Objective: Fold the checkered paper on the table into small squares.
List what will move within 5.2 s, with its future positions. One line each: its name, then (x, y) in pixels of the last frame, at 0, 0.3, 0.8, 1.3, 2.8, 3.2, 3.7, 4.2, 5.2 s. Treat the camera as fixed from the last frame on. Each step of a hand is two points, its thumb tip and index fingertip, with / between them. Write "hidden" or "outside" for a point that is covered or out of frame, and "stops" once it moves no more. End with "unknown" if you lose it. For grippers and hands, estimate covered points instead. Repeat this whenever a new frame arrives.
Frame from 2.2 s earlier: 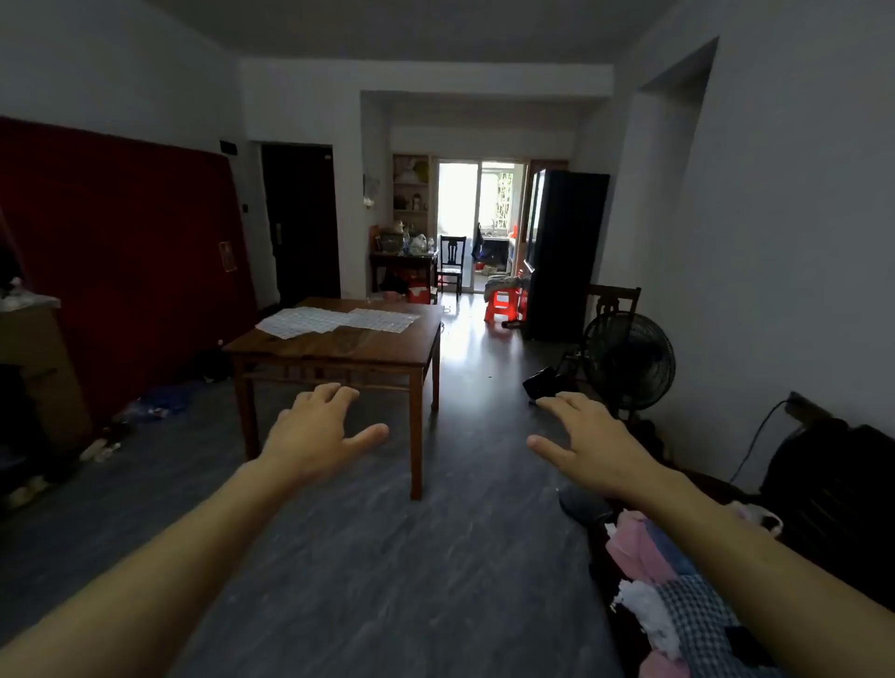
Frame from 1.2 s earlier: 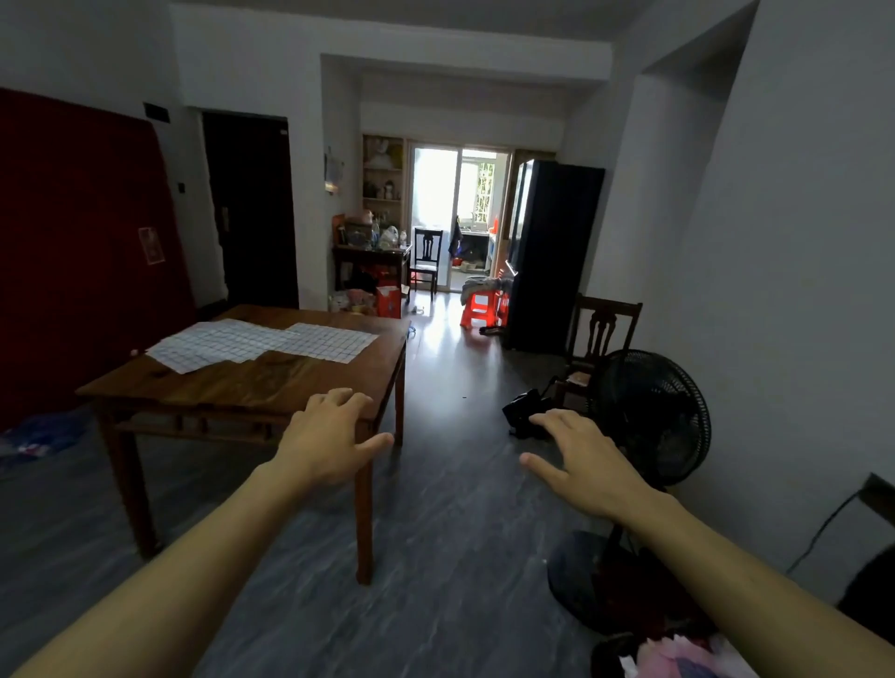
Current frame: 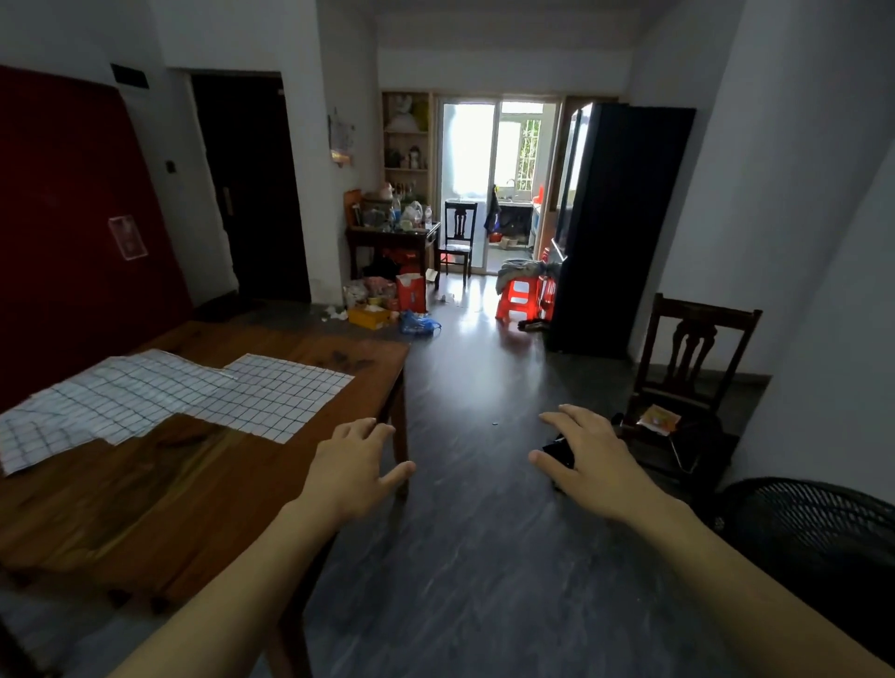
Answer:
white checkered sheet: (270, 396) (270, 396) (270, 396) (270, 396) (273, 391) (272, 397) (272, 396) (271, 387) (287, 373)
left hand: (414, 461)/(394, 419) (407, 383)/(389, 358) (403, 358)/(384, 343) (394, 342)/(371, 335) (301, 404)/(283, 402) (303, 418)/(292, 417) (293, 415)/(290, 415) (312, 403)/(293, 401) (298, 385)/(299, 386)
right hand: (530, 451)/(540, 413) (486, 377)/(496, 352) (459, 346)/(464, 332) (440, 325)/(436, 315) (336, 380)/(320, 376) (340, 387)/(323, 381) (337, 382)/(333, 385) (327, 366)/(330, 367) (343, 351)/(341, 351)

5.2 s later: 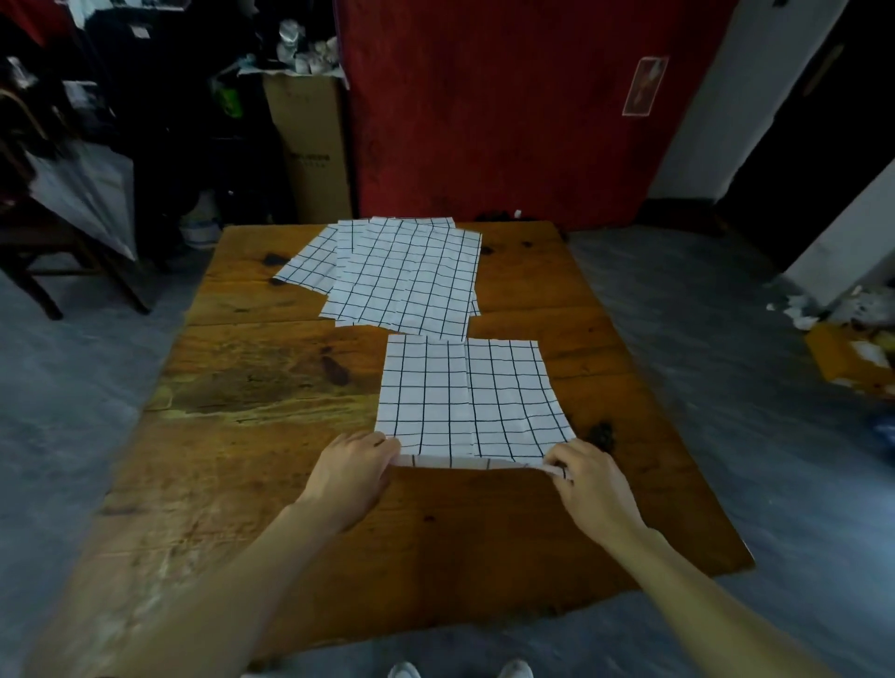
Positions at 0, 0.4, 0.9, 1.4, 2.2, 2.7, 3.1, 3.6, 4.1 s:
white checkered sheet: (467, 405) (490, 479) (523, 602) (478, 577) (479, 479) (464, 491) (459, 502) stops
left hand: (394, 465)/(391, 468) (395, 533)/(398, 531) (393, 616)/(404, 614) (363, 523)/(370, 525) (377, 419)/(380, 422) (376, 442)/(379, 425) (418, 512)/(426, 487) (418, 557)/(431, 533) (419, 553)/(436, 520)
right hand: (550, 474)/(544, 472) (585, 520)/(576, 520) (619, 586)/(611, 582) (575, 503)/(570, 503) (531, 415)/(525, 417) (534, 440)/(528, 433) (591, 505)/(573, 500) (564, 540)/(565, 526) (575, 534)/(579, 517)

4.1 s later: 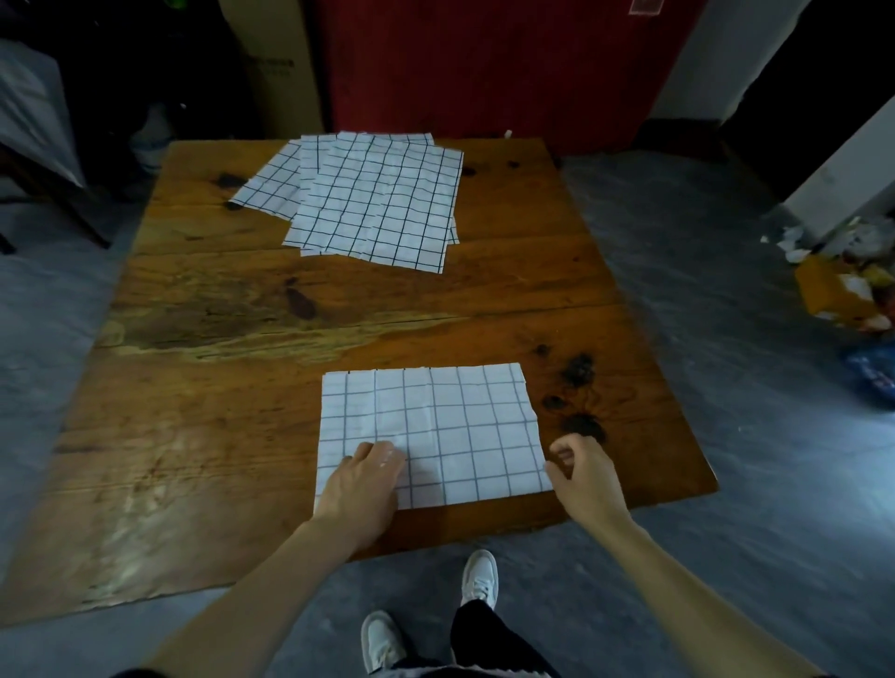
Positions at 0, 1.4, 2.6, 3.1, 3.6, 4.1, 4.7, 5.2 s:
white checkered sheet: (431, 436) (431, 429) (438, 434) (440, 434) (451, 425) (454, 413) (444, 410) (491, 479)
left hand: (389, 484)/(406, 453) (434, 469)/(440, 414) (360, 504)/(385, 465) (356, 498)/(378, 469) (404, 463)/(397, 457) (365, 434)/(372, 413) (355, 395)/(354, 390) (362, 414)/(367, 421)
right hand: (546, 464)/(551, 448) (462, 462)/(460, 411) (496, 488)/(488, 443) (474, 498)/(470, 455) (412, 484)/(414, 439) (454, 425)/(448, 423) (520, 392)/(510, 375) (592, 407)/(582, 398)

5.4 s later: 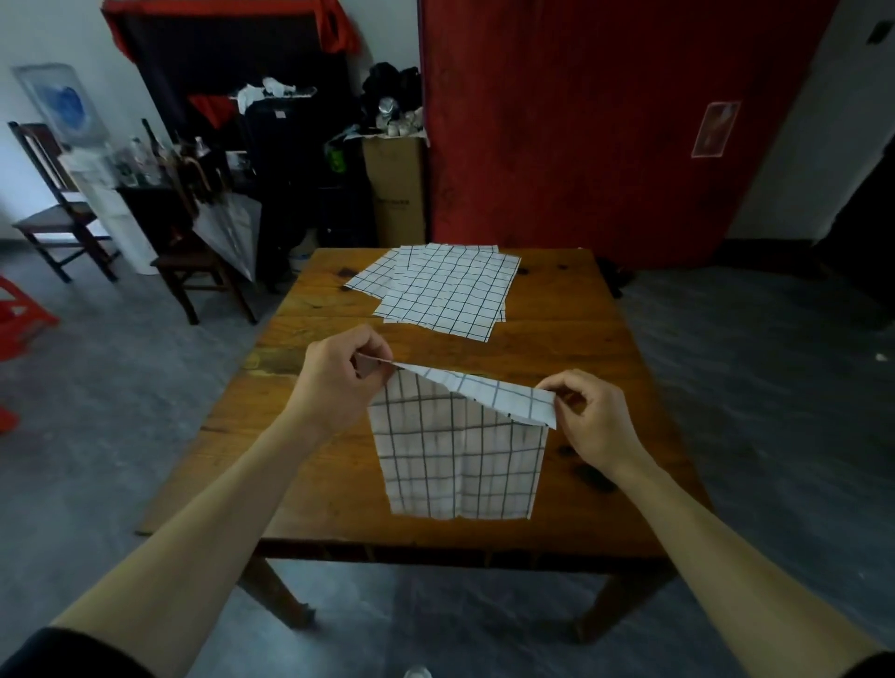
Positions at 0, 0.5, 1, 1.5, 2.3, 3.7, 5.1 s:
white checkered sheet: (461, 442) (456, 440) (456, 415) (466, 427) (460, 443) (460, 446) (466, 450)
left hand: (389, 366)/(387, 364) (404, 359)/(405, 355) (427, 360)/(426, 353) (425, 396)/(425, 389) (428, 447)/(429, 427) (459, 456)/(451, 414) (438, 434)/(437, 412)
right hand: (543, 400)/(536, 392) (519, 379)/(513, 373) (514, 368)/(508, 366) (506, 395)/(502, 394) (489, 432)/(490, 419) (464, 454)/(465, 414) (486, 430)/(485, 402)

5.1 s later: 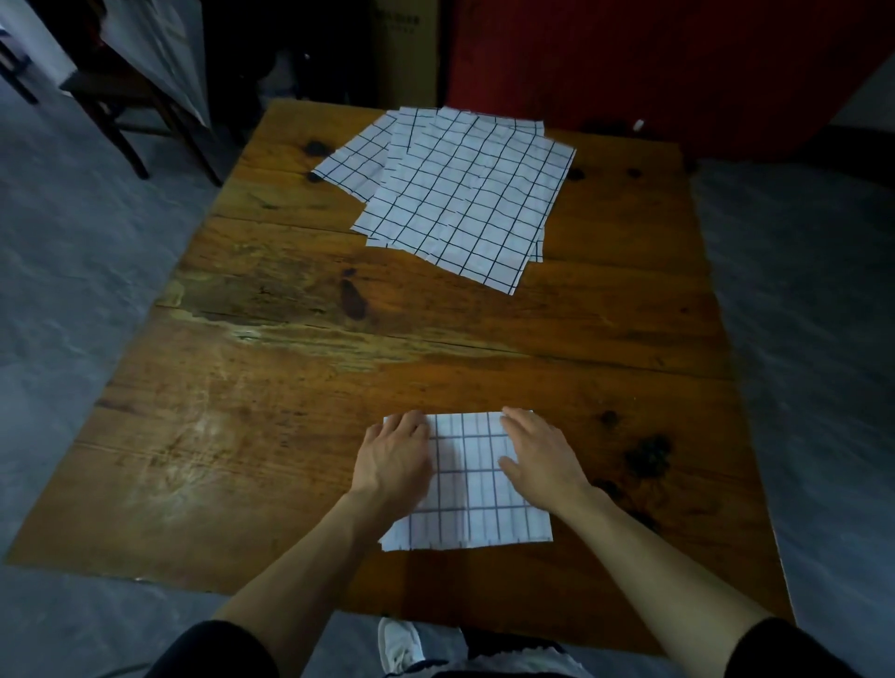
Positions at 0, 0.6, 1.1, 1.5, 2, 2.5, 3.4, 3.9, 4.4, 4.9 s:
white checkered sheet: (467, 479) (469, 481) (469, 471) (443, 457) (457, 457) (456, 469) (448, 497) stops
left hand: (431, 453)/(432, 415) (484, 421)/(486, 387) (484, 404)/(484, 397) (429, 394)/(425, 392) (401, 411)/(396, 409) (403, 437)/(409, 424) (400, 538)/(411, 474) (425, 491)/(435, 437) (412, 502)/(428, 443) (416, 497)/(432, 437)
right hand: (499, 452)/(501, 406) (514, 442)/(513, 413) (494, 417)/(502, 409) (501, 425)/(497, 422) (497, 398)/(505, 397) (495, 418)/(492, 415) (467, 536)/(476, 505) (461, 493)/(468, 440) (457, 501)/(472, 449) (453, 497)/(469, 443)

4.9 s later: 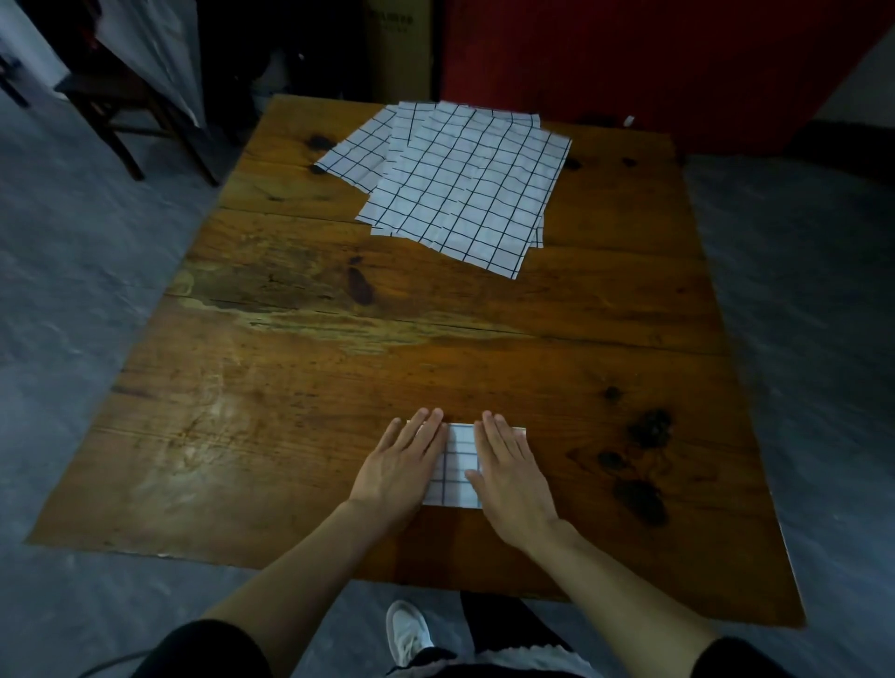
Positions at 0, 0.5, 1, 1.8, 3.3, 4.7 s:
white checkered sheet: (461, 464) (464, 467) (466, 467) (462, 467) (326, 484) (136, 450)
left hand: (429, 471)/(443, 412) (413, 481)/(422, 429) (425, 462)/(428, 396) (417, 434)/(424, 420) (271, 490)/(281, 477) (93, 426)/(98, 429)
right hand: (465, 469)/(479, 417) (485, 497)/(503, 430) (502, 454)/(503, 404) (493, 433)/(495, 434) (348, 439)/(346, 445) (172, 426)/(181, 429)

